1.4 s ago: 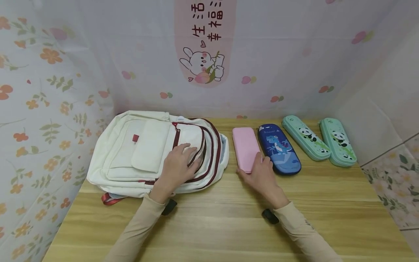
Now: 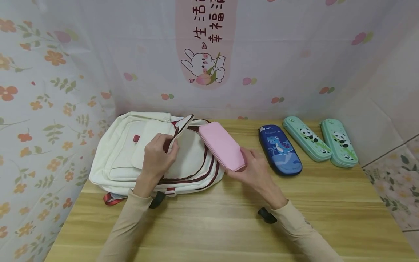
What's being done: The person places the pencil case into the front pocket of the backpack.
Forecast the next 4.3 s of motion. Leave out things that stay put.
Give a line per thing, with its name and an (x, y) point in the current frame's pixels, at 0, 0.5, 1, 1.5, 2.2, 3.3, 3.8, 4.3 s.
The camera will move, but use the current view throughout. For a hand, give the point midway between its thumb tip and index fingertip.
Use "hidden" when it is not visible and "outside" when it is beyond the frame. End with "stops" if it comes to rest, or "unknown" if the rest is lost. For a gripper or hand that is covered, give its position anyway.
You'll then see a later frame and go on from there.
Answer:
pink pencil case: (222, 146) (204, 154) (194, 157) (184, 157) (177, 162) (180, 164) stops
left hand: (176, 141) (170, 139) (167, 138) (167, 139) (167, 140) (166, 143) (167, 144) (170, 144)
right hand: (235, 159) (221, 162) (209, 159) (197, 158) (185, 165) (191, 158) (216, 148) (245, 144)

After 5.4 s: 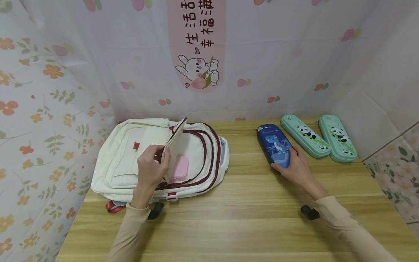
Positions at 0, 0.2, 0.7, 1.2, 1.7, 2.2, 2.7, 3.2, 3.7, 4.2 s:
blue dinosaur pencil case: (275, 147) (275, 147) (277, 146) (272, 145) (252, 142) (227, 144) (209, 146) (201, 147) (198, 144) (192, 142)
right hand: (285, 157) (286, 159) (288, 162) (286, 157) (267, 153) (244, 154) (227, 152) (219, 149) (219, 144) (210, 142)

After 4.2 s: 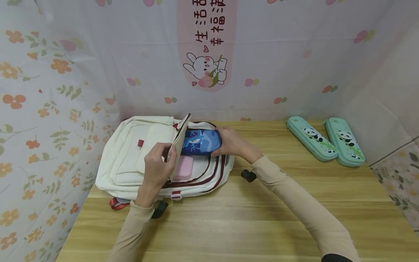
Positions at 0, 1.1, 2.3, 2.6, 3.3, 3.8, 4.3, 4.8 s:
left hand: (175, 148) (179, 148) (185, 150) stops
right hand: (215, 142) (199, 141) (209, 140) (217, 138) (268, 137) (291, 138) (313, 141) (323, 148)

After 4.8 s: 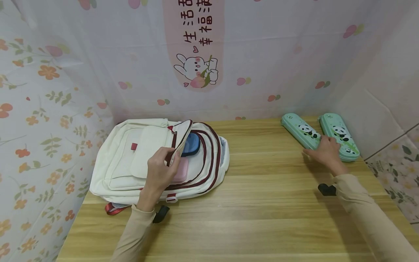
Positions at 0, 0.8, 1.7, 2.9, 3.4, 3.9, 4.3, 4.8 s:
mint green panda pencil case: (306, 133) (301, 135) (264, 130) (213, 154) (204, 157) (197, 158) (190, 160) (185, 158)
left hand: (179, 153) (176, 152) (168, 149) (164, 146) (164, 145) (169, 144) stops
right hand: (317, 145) (315, 151) (282, 144) (236, 161) (231, 159) (224, 159) (214, 162) (200, 158)

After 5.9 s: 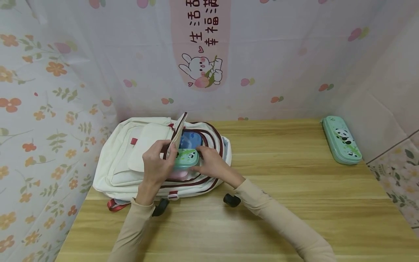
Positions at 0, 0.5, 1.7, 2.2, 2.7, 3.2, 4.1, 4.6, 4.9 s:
mint green panda pencil case: (342, 140) (342, 140) (342, 140) (342, 140) (342, 140) (342, 140) (341, 138) (341, 138) (333, 135)
right hand: (194, 160) (205, 159) (257, 144) (286, 141) (316, 140) (343, 146) (353, 154) (354, 155) (346, 154)

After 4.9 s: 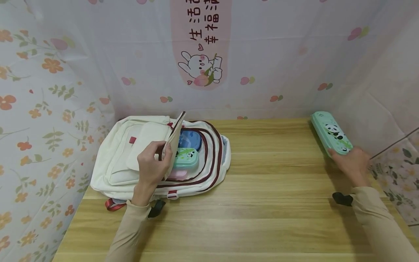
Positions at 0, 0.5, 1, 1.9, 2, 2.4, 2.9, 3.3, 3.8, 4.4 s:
mint green panda pencil case: (333, 134) (314, 131) (296, 130) (265, 133) (262, 134) (248, 138) (227, 145) (216, 143) (209, 138) (203, 135)
right hand: (345, 153) (329, 147) (313, 143) (282, 147) (279, 147) (267, 151) (249, 154) (240, 148) (233, 140) (229, 136)

